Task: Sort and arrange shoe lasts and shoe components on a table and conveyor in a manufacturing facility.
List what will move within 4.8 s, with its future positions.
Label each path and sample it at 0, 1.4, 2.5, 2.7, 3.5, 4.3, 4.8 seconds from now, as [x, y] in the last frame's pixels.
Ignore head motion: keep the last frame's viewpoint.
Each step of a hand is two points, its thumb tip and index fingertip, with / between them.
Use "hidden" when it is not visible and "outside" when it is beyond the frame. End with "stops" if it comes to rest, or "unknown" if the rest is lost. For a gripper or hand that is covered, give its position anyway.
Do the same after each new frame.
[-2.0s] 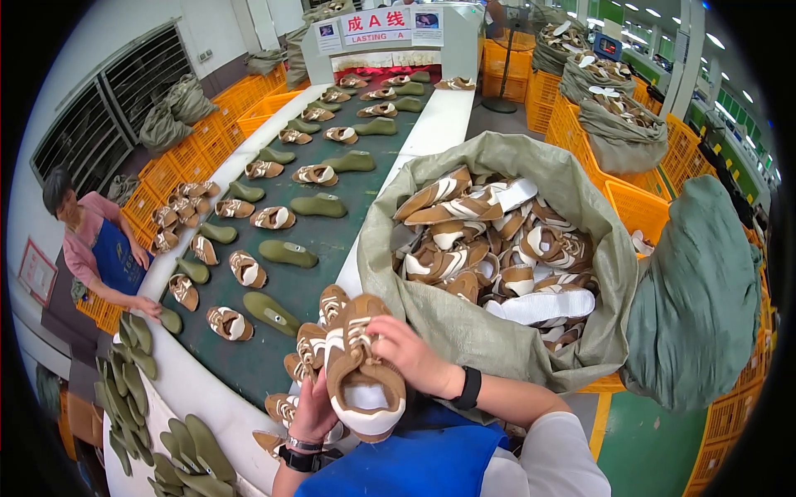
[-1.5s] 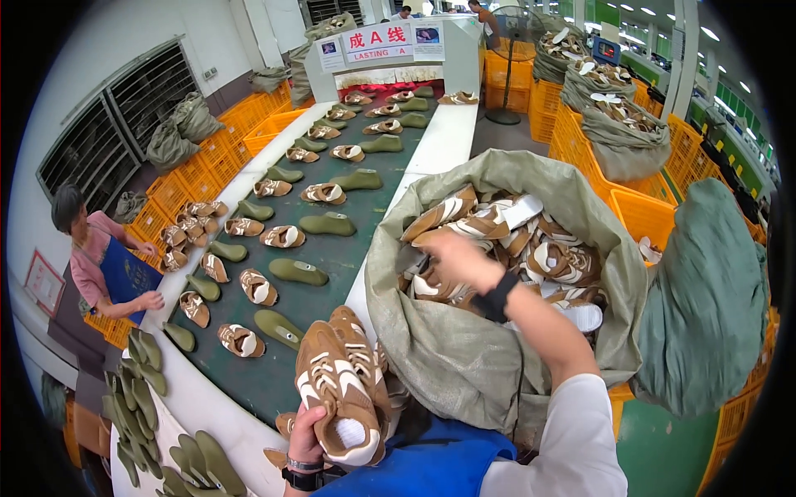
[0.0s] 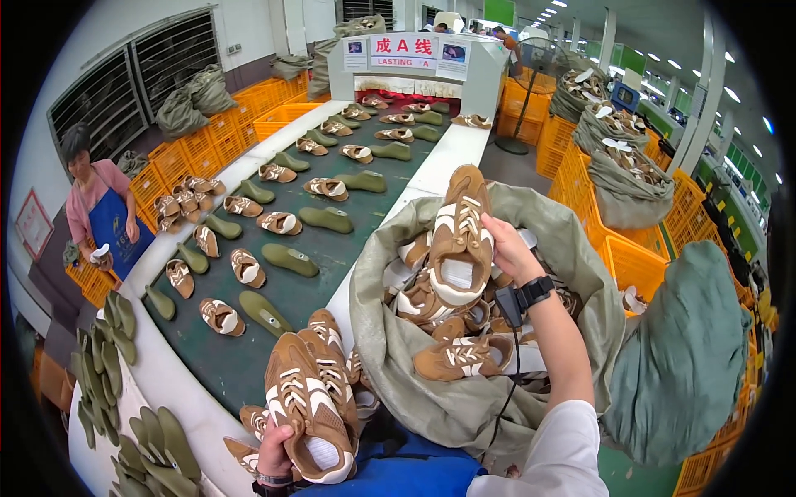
stack of brown shoe uppers: [308, 404] [320, 405] [315, 406] [312, 409] [305, 412] [300, 420] [303, 419]
brown and white shoe upper: [460, 239] [422, 308] stops
brown and white shoe upper: hidden [477, 286] [436, 315] [421, 311] stops
large grey-green woven sack: [485, 317] [485, 317] [485, 317] [485, 317] [480, 333] [472, 346] [472, 346]
left hand: [287, 427]/[292, 397] [298, 426]/[304, 402] [290, 424]/[300, 395] [281, 425]/[291, 398] [276, 433]/[285, 405] [273, 440]/[283, 436] [282, 437]/[288, 413]
right hand: [484, 214]/[471, 218] [489, 269]/[492, 263] [499, 291]/[492, 291] [508, 312]/[525, 296] [593, 266]/[602, 259] [560, 284]/[563, 285] [564, 275]/[568, 273]

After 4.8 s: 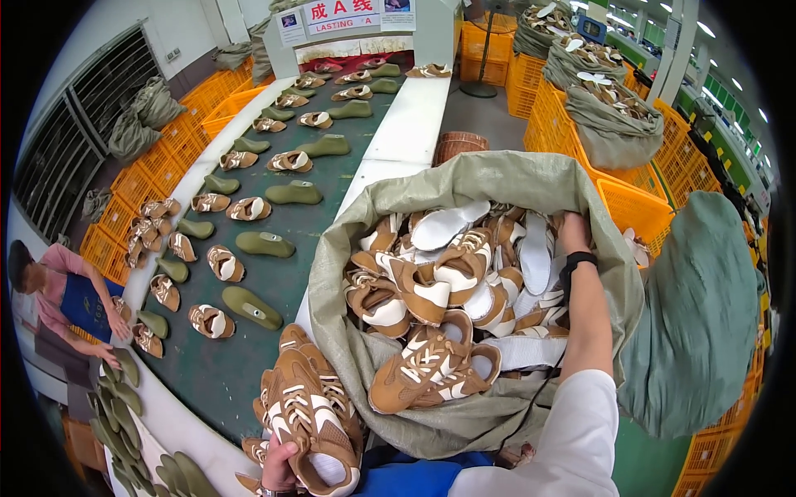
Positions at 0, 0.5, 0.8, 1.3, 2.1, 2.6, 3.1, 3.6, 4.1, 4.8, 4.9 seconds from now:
stack of brown shoe uppers: [308, 420] [314, 416] [315, 422] [299, 438] [283, 440] [262, 458] [174, 419] [167, 422] [165, 403] stops
brown and white shoe upper: hidden [515, 253] [476, 294] [444, 278] [368, 278] [262, 446] [157, 399] [157, 412] [151, 389] stops
green shoe last: hidden hidden hidden hidden [202, 484] [202, 484] [202, 484] [202, 484] [204, 483] outside outside
left hand: [290, 445]/[292, 416] [289, 456]/[291, 418] [284, 474]/[284, 433] [269, 496]/[267, 457] outside/[241, 469] outside/[235, 482] [154, 444]/[148, 445] [163, 436]/[149, 426] [226, 485]/[207, 478] outside outside
right hand: [559, 214]/[563, 212] [551, 236]/[549, 246] [514, 274]/[513, 277] [397, 359]/[409, 341] [440, 338]/[385, 317] outside [251, 474]/[236, 466] [280, 469]/[273, 465] outside/[296, 494] outside outside/[254, 496]

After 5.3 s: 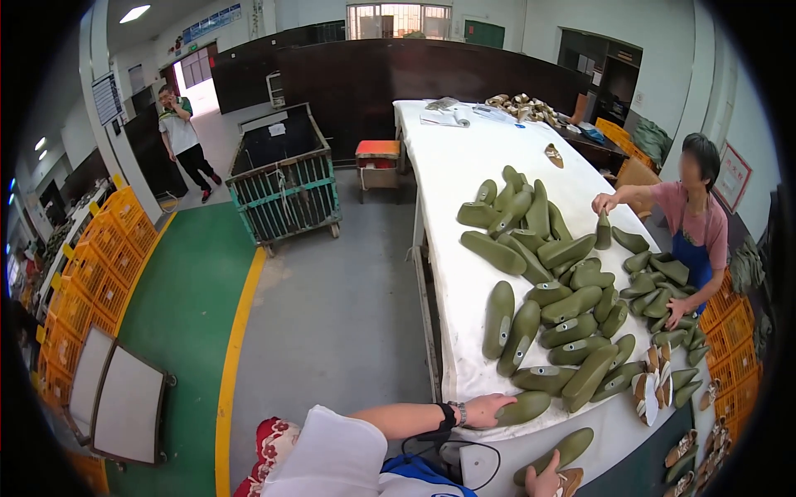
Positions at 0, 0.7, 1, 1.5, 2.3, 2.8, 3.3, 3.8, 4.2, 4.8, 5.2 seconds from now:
green shoe last: [557, 455] outside hidden hidden hidden hidden hidden hidden hidden hidden hidden
green shoe last: [516, 409] [511, 446] [510, 451] [508, 449] [503, 446] [502, 445] [508, 443] [520, 466] [535, 456] stops
left hand: [494, 420]/[516, 399] [488, 460]/[507, 435] [484, 462]/[509, 439] [483, 462]/[506, 437] [477, 460]/[500, 435] [479, 457]/[501, 432] [489, 454]/[510, 431] [508, 473]/[543, 461] outside outside outside
right hand: [532, 467]/[562, 448] outside unknown

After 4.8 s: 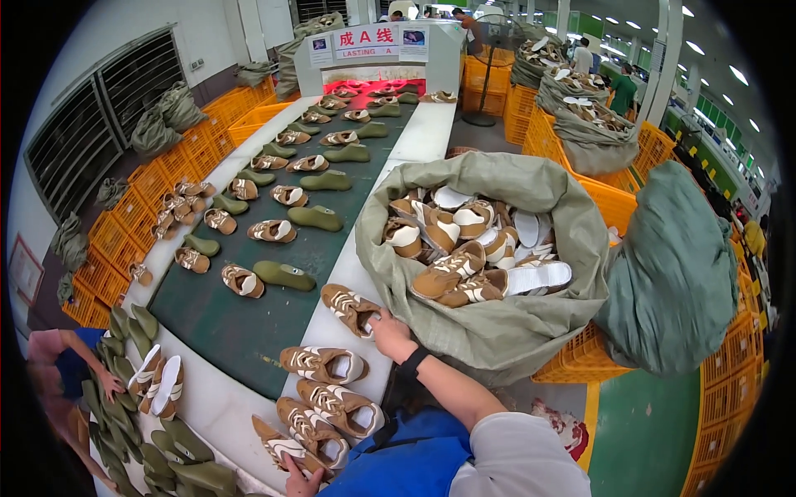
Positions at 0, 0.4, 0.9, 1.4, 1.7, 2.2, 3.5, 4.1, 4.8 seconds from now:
green shoe last: outside outside outside outside outside [243, 418] [253, 330] [258, 316] [258, 316]
green shoe last: outside outside outside outside outside outside outside outside [283, 492]
left hand: [321, 471]/[280, 453] [331, 454]/[290, 434] [283, 484]/[252, 468] outside outside [251, 435]/[234, 417] [268, 324]/[245, 337] outside outside
right hand: [382, 334]/[373, 326] [361, 412]/[337, 398] [366, 426]/[338, 397] [380, 406]/[353, 390] [380, 405]/[354, 393] [376, 398]/[353, 389] [377, 404]/[355, 395] [381, 393]/[356, 386] [380, 388]/[355, 380]

